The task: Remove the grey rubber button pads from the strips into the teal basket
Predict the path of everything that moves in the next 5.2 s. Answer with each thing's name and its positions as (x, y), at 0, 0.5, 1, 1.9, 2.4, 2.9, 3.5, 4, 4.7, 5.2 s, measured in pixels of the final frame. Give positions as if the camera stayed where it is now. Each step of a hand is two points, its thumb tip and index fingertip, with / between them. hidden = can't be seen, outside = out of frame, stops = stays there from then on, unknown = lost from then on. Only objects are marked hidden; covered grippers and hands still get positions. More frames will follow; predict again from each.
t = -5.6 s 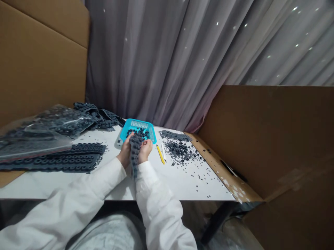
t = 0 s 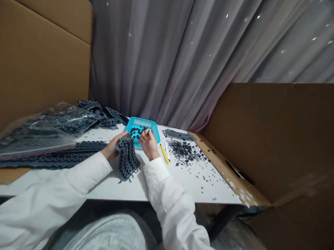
left hand: (128, 131)/(129, 138) (131, 137)/(130, 140) (131, 138)/(132, 139) (130, 143)/(135, 141) (128, 142)/(132, 141) (133, 146)/(136, 141) (134, 146)/(132, 147) (135, 138)/(131, 144) (126, 130)/(124, 137) (128, 137)/(125, 141)
right hand: (150, 127)/(146, 135) (149, 134)/(148, 136) (142, 132)/(141, 136) (137, 139)/(139, 145) (133, 149)/(136, 146) (132, 146)/(138, 150) (133, 146)/(138, 150) (133, 140)/(135, 146) (144, 130)/(139, 138) (146, 130)/(142, 143)

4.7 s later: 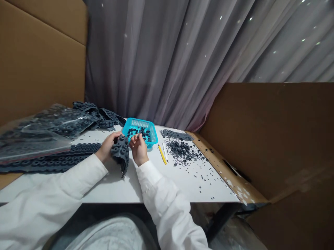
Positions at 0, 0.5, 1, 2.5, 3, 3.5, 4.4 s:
grey rubber button-pad strip: (121, 152) (122, 155) (127, 156) hidden (123, 157) (119, 162) (124, 152)
left hand: (123, 131)/(121, 138) (125, 138)/(122, 143) (131, 138)/(128, 142) unknown
right hand: (141, 131)/(136, 139) (143, 131)/(139, 143) (134, 140)/(135, 144) (149, 122)/(147, 129) (137, 133)/(136, 135) (125, 151)/(130, 153) (139, 136)/(137, 145)

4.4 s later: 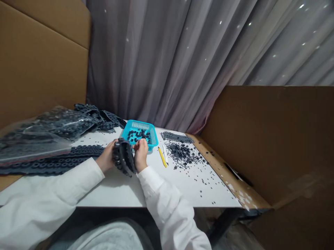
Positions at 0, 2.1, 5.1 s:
grey rubber button-pad strip: (124, 155) (122, 156) (123, 163)
left hand: (125, 138)/(123, 143) (127, 143)/(125, 146) (136, 145)/(131, 149)
right hand: (140, 139)/(137, 147) (143, 134)/(143, 136) (128, 147)/(131, 151)

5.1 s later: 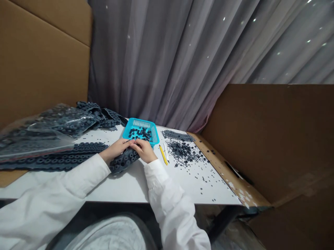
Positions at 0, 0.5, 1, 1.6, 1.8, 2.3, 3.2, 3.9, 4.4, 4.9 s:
grey rubber button-pad strip: (124, 160) (130, 153) (129, 150) (128, 156) (127, 157) (126, 160) (123, 155) (124, 162) (125, 159) (126, 159)
left hand: (137, 142)/(132, 146) (134, 135)/(131, 141) (129, 132)/(129, 140) (131, 137)/(130, 141) (132, 139)/(131, 139) (131, 145)/(131, 146) (127, 132)/(129, 137) (133, 139)/(129, 145) unknown
right hand: (130, 144)/(133, 149) (137, 136)/(138, 142) (147, 133)/(144, 141) (150, 130)/(142, 140) (150, 130)/(143, 141) (135, 137)/(136, 143) (149, 131)/(147, 141) (131, 143)/(133, 147) (135, 137)/(136, 144) (139, 135)/(138, 143)

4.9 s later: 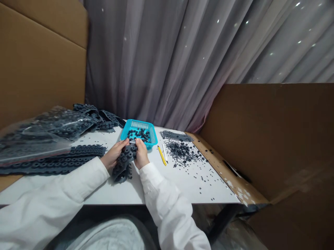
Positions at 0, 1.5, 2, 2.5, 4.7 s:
grey rubber button-pad strip: (125, 160) (128, 152) (126, 161) (124, 170) (124, 158)
right hand: (137, 137)/(136, 144) (148, 133)/(145, 142) (151, 132)/(146, 141) (141, 130)/(143, 131) (138, 137)/(135, 144)

